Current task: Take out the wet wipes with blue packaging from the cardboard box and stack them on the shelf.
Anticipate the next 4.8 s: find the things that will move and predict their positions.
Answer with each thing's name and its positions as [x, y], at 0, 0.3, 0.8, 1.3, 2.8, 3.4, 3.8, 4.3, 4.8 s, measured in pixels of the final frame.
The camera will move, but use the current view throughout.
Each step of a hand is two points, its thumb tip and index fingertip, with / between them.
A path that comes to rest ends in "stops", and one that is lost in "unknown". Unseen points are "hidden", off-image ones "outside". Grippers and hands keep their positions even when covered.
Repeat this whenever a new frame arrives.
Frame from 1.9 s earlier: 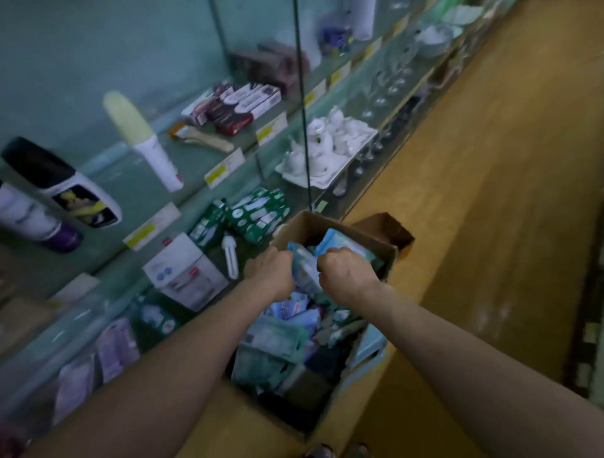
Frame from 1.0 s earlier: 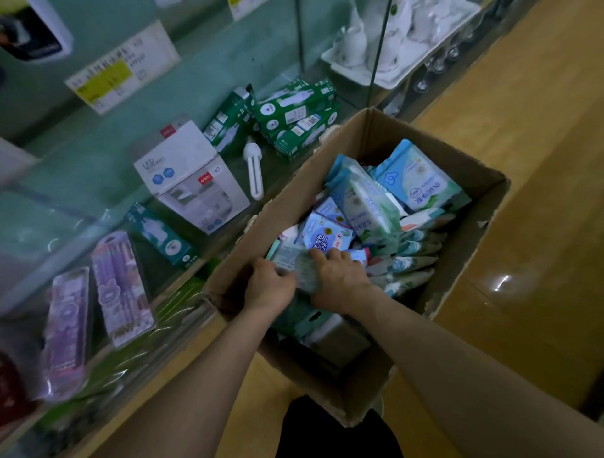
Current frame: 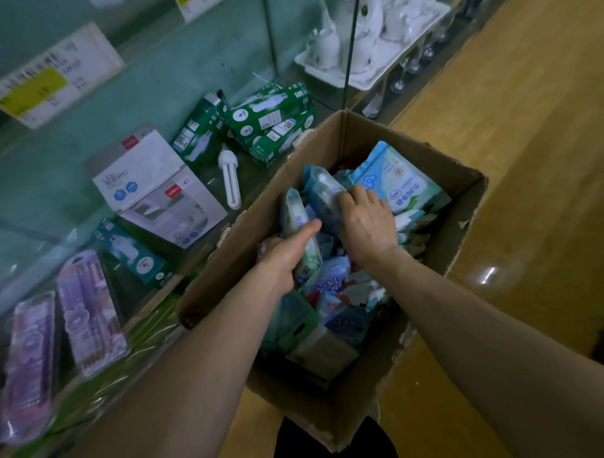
blue-green wet wipes pack: [300, 236] [304, 235] [401, 197] hidden hidden hidden hidden hidden hidden
blue-green wet wipes pack: [329, 198] [347, 216] [450, 206] hidden hidden hidden hidden hidden hidden
left hand: [328, 213]/[312, 232] [333, 221]/[322, 238] [445, 200]/[392, 200] unknown
right hand: [348, 219]/[345, 199] [345, 231]/[349, 219] [487, 225]/[487, 206] unknown

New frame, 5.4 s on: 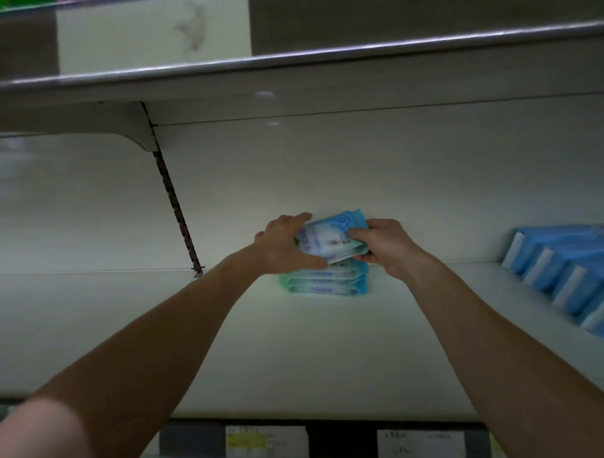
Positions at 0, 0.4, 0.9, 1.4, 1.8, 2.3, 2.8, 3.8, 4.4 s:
blue-green wet wipes pack: [329, 239] [326, 241] [321, 248] [315, 251] stops
left hand: [330, 266]/[308, 214] [297, 242]/[294, 242] [291, 241]/[286, 255] [300, 248]/[290, 261] [293, 277]/[299, 236] [295, 274]/[296, 233] [296, 251]/[289, 259] [305, 244]/[278, 233] [300, 284]/[299, 234]
right hand: [345, 233]/[344, 233] [353, 238]/[352, 244] [346, 247]/[357, 258] [333, 249]/[338, 262] [337, 276]/[328, 242] [370, 256]/[365, 252] [357, 272]/[354, 275] [372, 253]/[366, 244] [340, 283]/[330, 239]

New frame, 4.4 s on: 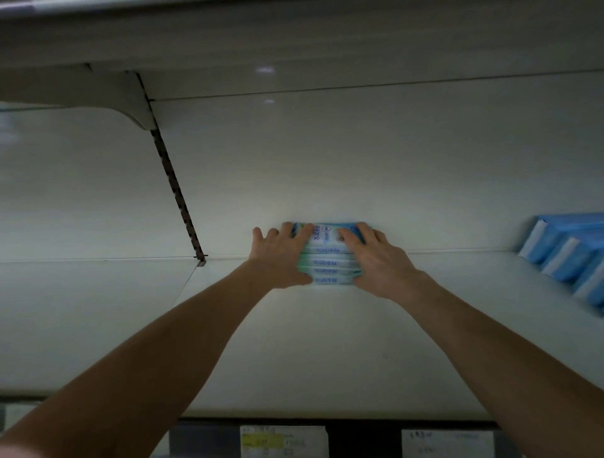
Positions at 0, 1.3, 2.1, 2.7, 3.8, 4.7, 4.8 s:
left hand: [310, 274]/[309, 221] [301, 247]/[308, 227] [75, 414]/[61, 368] unknown
right hand: [353, 273]/[342, 227] [345, 253]/[340, 231] [120, 384]/[108, 362] unknown

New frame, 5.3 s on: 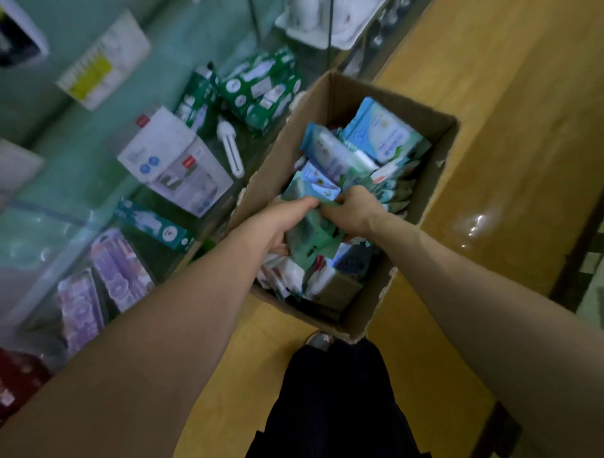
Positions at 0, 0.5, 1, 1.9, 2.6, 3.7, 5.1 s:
blue-green wet wipes pack: [320, 223] [571, 77] hidden hidden hidden hidden hidden
blue-green wet wipes pack: [304, 227] [535, 77] hidden hidden hidden hidden hidden
left hand: [319, 200]/[306, 208] [546, 44]/[498, 81] unknown
right hand: [317, 204]/[335, 219] [586, 61]/[558, 92] unknown

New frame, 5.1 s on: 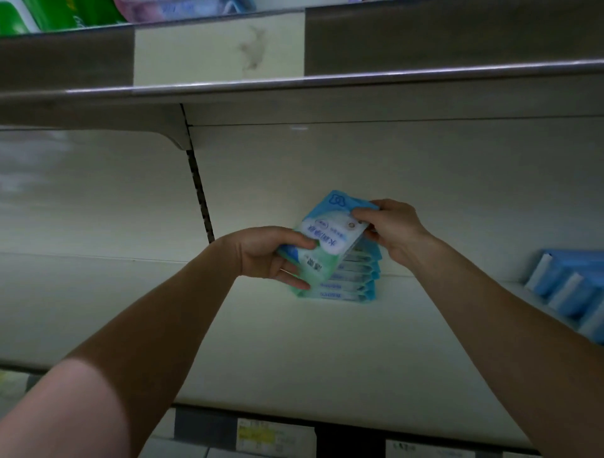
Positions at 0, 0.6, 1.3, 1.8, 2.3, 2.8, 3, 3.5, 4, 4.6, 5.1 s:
blue-green wet wipes pack: [327, 236] [338, 229] [333, 234] [332, 234] [329, 234] [329, 243] stops
left hand: [318, 249]/[326, 250] [301, 228]/[296, 230] [293, 233]/[288, 238] [321, 227]/[324, 227] [323, 239]/[316, 234] [293, 241]/[296, 225] [247, 252]/[248, 223] outside unknown
right hand: [350, 214]/[356, 210] [374, 234]/[373, 227] [369, 238]/[370, 245] [346, 232]/[353, 222] [343, 241]/[338, 232] [309, 243]/[304, 233] [267, 247]/[260, 234] [33, 403]/[20, 388] unknown

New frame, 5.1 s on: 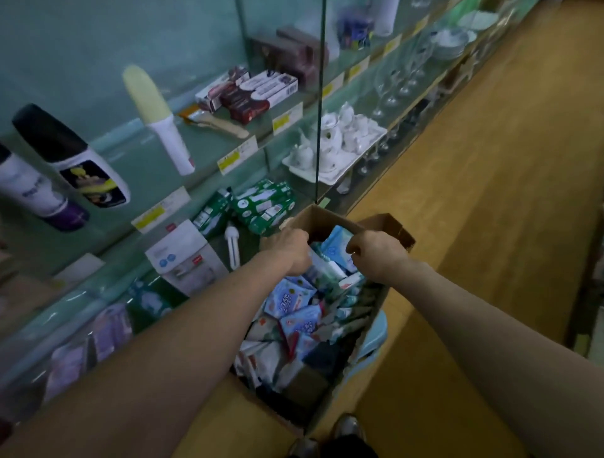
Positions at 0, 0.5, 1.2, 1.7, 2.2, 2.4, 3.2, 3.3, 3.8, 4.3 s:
blue-green wet wipes pack: [323, 271] [320, 264] [314, 273] [319, 266] [350, 220] [403, 197] hidden hidden hidden hidden
blue-green wet wipes pack: [341, 248] [347, 247] [341, 256] [341, 251] [396, 237] [460, 225] hidden hidden hidden hidden
left hand: [304, 255]/[305, 252] [314, 269]/[314, 250] [304, 284]/[309, 270] [304, 262]/[309, 255] [353, 222]/[332, 220] [420, 194]/[389, 189] unknown
right hand: [357, 247]/[346, 243] [361, 265]/[352, 255] [355, 260]/[353, 245] [356, 252]/[352, 250] [395, 235]/[407, 234] [456, 221]/[475, 221] unknown

